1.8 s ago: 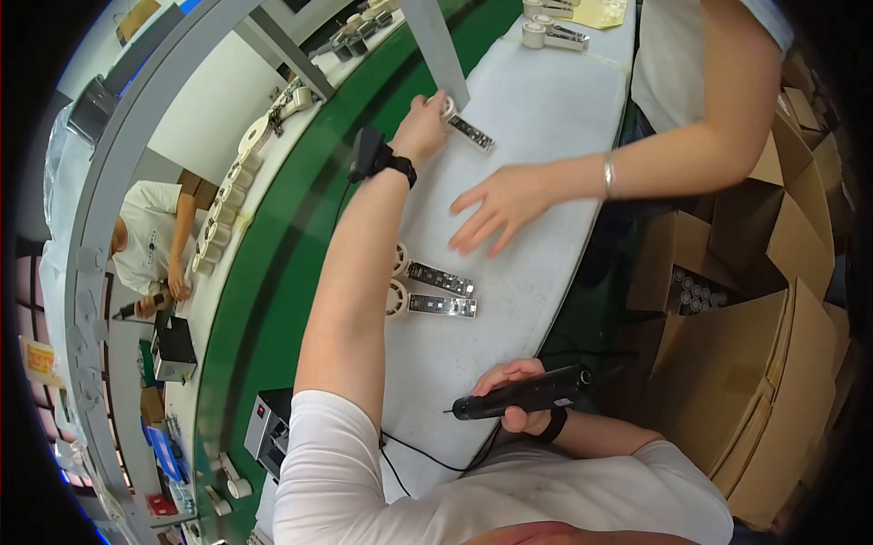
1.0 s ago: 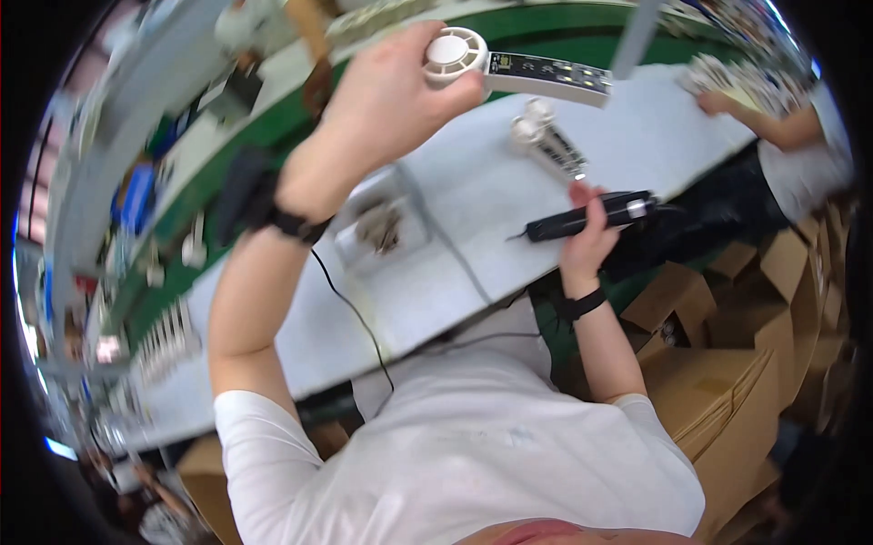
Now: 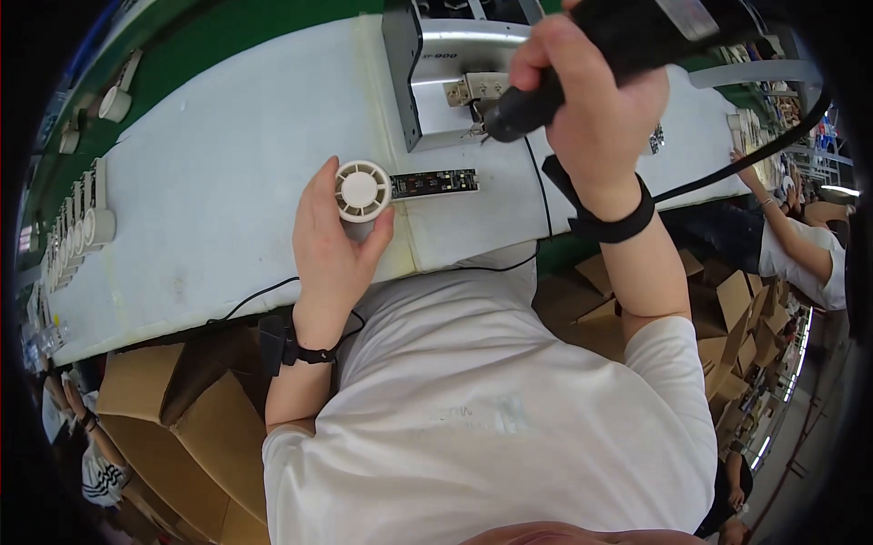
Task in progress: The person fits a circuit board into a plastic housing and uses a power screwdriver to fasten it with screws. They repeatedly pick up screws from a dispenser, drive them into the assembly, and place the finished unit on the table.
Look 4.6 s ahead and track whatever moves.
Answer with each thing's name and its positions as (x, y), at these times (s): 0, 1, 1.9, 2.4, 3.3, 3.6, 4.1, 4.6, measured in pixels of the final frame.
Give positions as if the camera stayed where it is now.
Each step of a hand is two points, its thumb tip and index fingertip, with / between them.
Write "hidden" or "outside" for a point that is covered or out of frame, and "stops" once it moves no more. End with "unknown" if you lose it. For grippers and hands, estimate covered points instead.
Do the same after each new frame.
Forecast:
black electric screwdriver: (621, 48) (630, 194) (628, 126) (608, 118) (631, 76) (622, 88) (621, 159) (607, 175)
left hand: (385, 210)/(336, 157) (463, 220)/(462, 198) (392, 214)/(345, 159) stops
right hand: (548, 42)/(555, 24) (697, 202)/(678, 94) (606, 104)/(617, 60) (572, 97)/(582, 70) (586, 25)/(606, 5) (572, 50)/(588, 19) (592, 144)/(607, 94) (550, 154)/(569, 121)

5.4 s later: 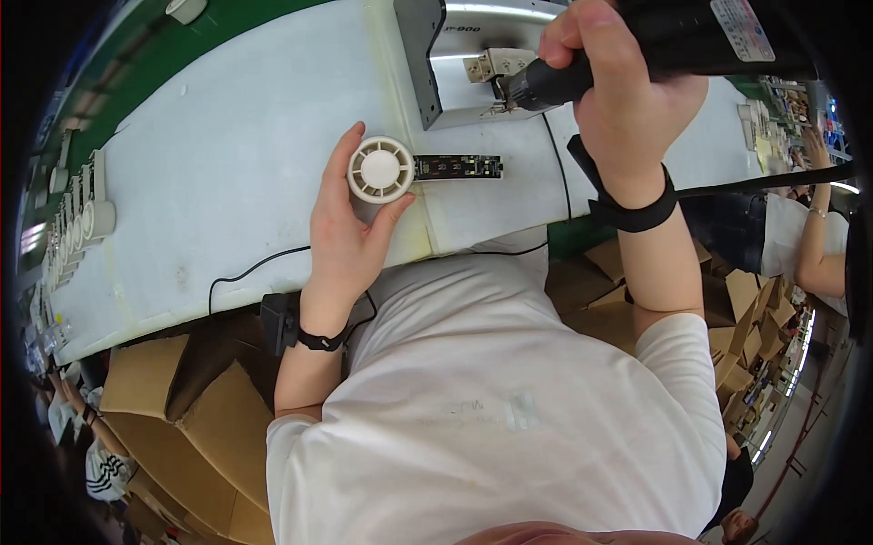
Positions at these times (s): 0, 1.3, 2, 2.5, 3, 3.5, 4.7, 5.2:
white mini fan housing with circuit board: (416, 169) (419, 170) (424, 170) (418, 171) (419, 171) (421, 176) hidden (149, 41)
black electric screwdriver: (648, 44) (549, 70) (658, 47) (616, 132) (573, 122) (540, 167) (627, 186) (626, 168)
left hand: (407, 197)/(358, 132) (408, 197)/(366, 134) (410, 195)/(368, 134) (415, 194)/(370, 130) (417, 196)/(371, 130) (427, 199)/(379, 138) outside (622, 80)/(630, 51)
right hand: (628, 6)/outside (396, 116)/(414, 103) (593, 9)/outside (583, 115)/(596, 36) (520, 111)/(536, 38) (469, 166)/(505, 118) (632, 171)/(625, 159) (640, 150)/(630, 139)

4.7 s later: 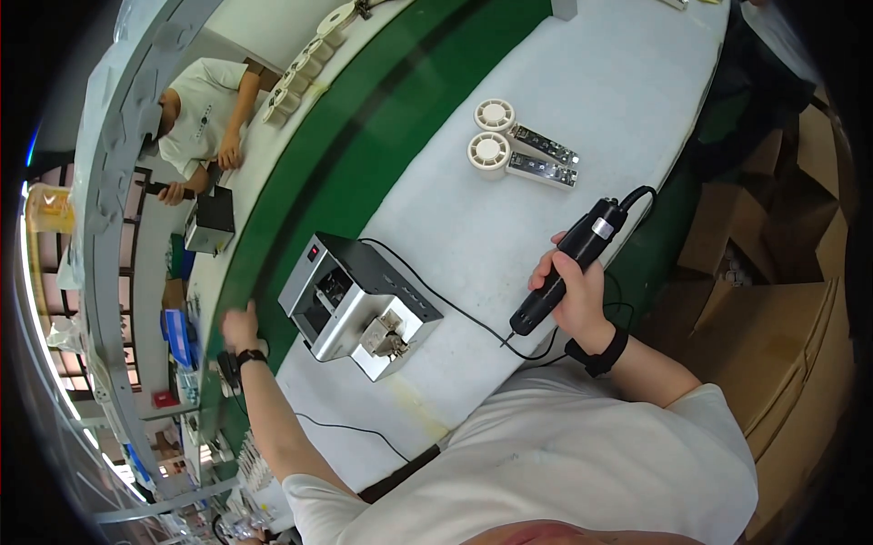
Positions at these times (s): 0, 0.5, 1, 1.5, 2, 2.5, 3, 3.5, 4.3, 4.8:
white mini fan housing with circuit board: (516, 161) (500, 160) (392, 422) (396, 406) (394, 405) (395, 405) (394, 405) (394, 406) (388, 410) (387, 412)
black electric screwdriver: (567, 266) (550, 255) (584, 284) (336, 336) (361, 364) (369, 353) (365, 353) (333, 348) (336, 434) (337, 428)
left hand: (251, 296)/(234, 302) (494, 163)/(472, 131) (402, 412)/(360, 385) (414, 406)/(366, 401) stops
right hand: (556, 253)/(551, 238) (540, 234)/(535, 222) (577, 258)/(552, 220) (319, 342)/(300, 309) (343, 366)/(331, 328) (358, 360)/(348, 331) (358, 363)/(353, 353) (306, 350)/(297, 311) (331, 436)/(309, 399) (335, 427)/(312, 404)

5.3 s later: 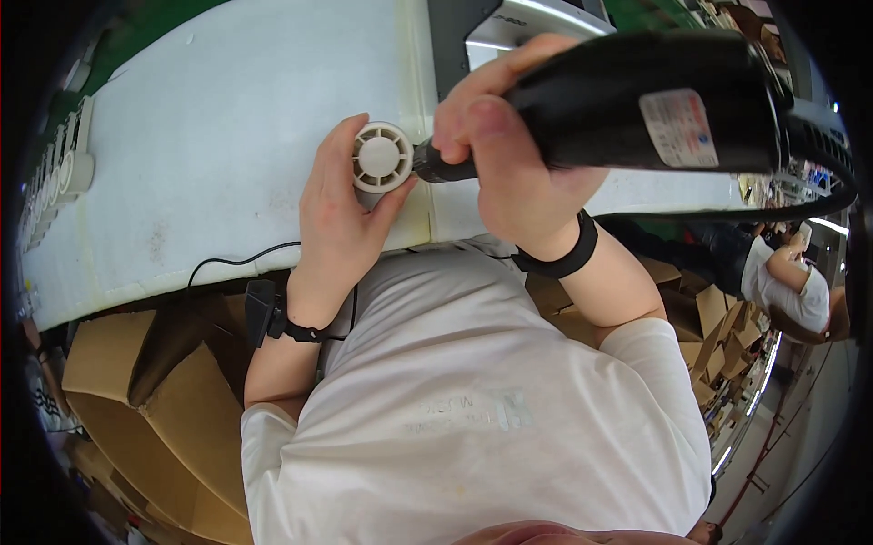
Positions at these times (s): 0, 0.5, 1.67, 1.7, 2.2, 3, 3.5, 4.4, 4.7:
white mini fan housing with circuit board: (413, 159) (409, 158) (411, 158) (411, 158) (410, 156) (415, 159) (417, 158) (239, 70) (165, 3)
black electric screwdriver: (607, 112) (709, 91) (654, 176) (652, 176) (687, 135) (649, 96) (612, 71) (676, 170) (638, 199)
left hand: (402, 180)/(364, 116) (396, 179)/(357, 118) (396, 177)/(358, 118) (396, 177)/(358, 118) (396, 176)/(356, 116) (400, 183)/(362, 111) (403, 186)/(365, 115) (226, 94)/(210, 63) (172, 7)/(140, 30)
right hand: (455, 106)/(487, 50) (681, 35)/(696, 26) (591, 144)/(623, 109) (588, 145)/(620, 110) (663, 100)/(676, 62) (603, 71)/(622, 30) (467, 76)/(496, 33) (698, 161)/(689, 149) (660, 189)/(652, 189)

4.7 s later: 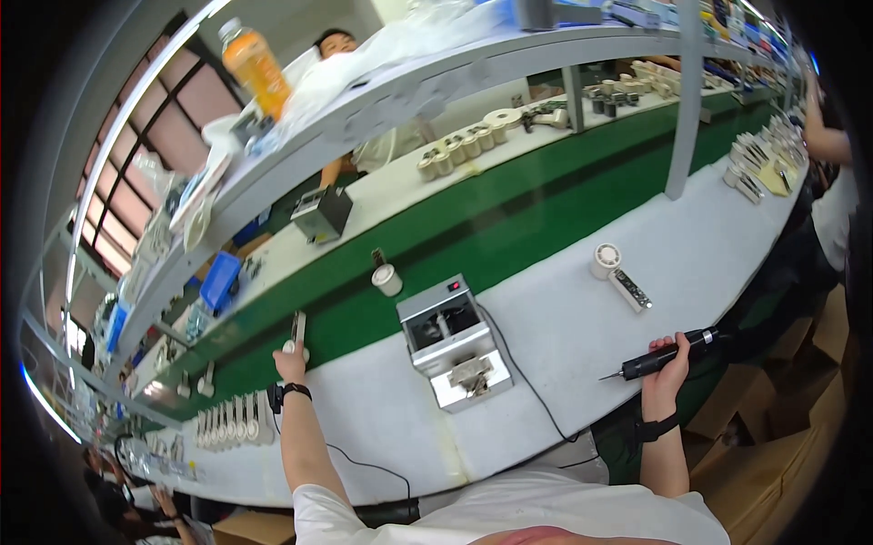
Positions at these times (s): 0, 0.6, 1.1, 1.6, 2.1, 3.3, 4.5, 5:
white mini fan housing with circuit board: (296, 341) (278, 358) stops
white mini fan housing with circuit board: (617, 274) (617, 274) (611, 278) (393, 480) (456, 430) (465, 427) stops
black electric screwdriver: (667, 356) (654, 356) (651, 350) (664, 343) (524, 346) (542, 379) (510, 372) (505, 362)
left hand: (302, 339)/(285, 348) (554, 245)/(558, 212) (588, 280)/(594, 256) (382, 496)/(369, 448) (453, 451)/(429, 421) (469, 439)/(471, 427) stops
right hand: (680, 330)/(675, 335) (661, 339)/(661, 331) (658, 334)/(659, 326) (672, 317)/(667, 322) (510, 329)/(518, 296) (549, 359)/(548, 327) (486, 373)/(495, 366) (481, 363)/(485, 348)

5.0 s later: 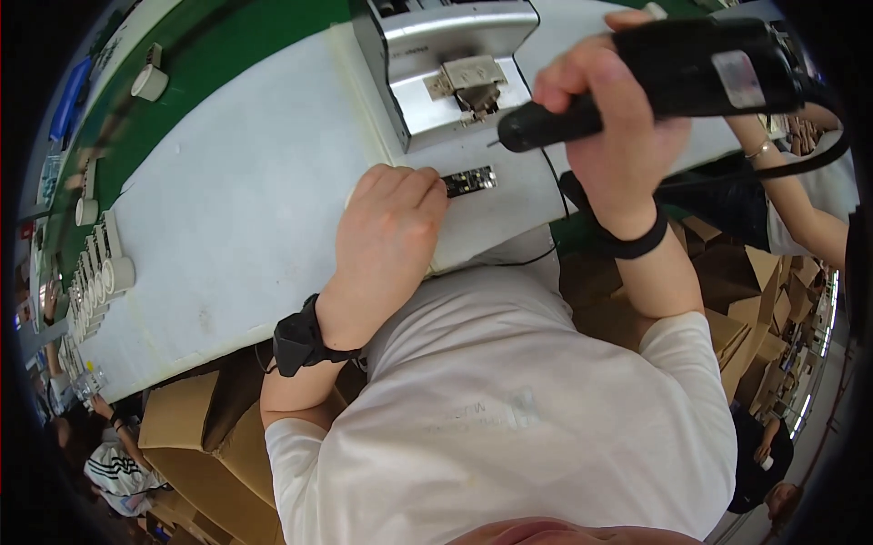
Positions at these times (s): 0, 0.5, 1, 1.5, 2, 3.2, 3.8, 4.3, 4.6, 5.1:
white mini fan housing with circuit board: (426, 188) (414, 202) stops
black electric screwdriver: (652, 84) (666, 194) (600, 122) (590, 115) stops
silver screw dispenser box: (450, 68) (450, 68) (439, 55) (445, 45) outside outside (279, 52) (260, 85) (267, 78) (273, 55)
left hand: (435, 209)/(439, 191) (395, 59)/(366, 2) outside (419, 61)/outside outside outside (203, 26)/(252, 7) (217, 11)/outside (212, 20)/(246, 5) (202, 32)/(239, 13)
right hand: (564, 68)/(569, 46) (695, 182)/(673, 162) (631, 116)/(601, 114) (614, 110)/(570, 127) (615, 45)/(614, 3) outside outside unknown

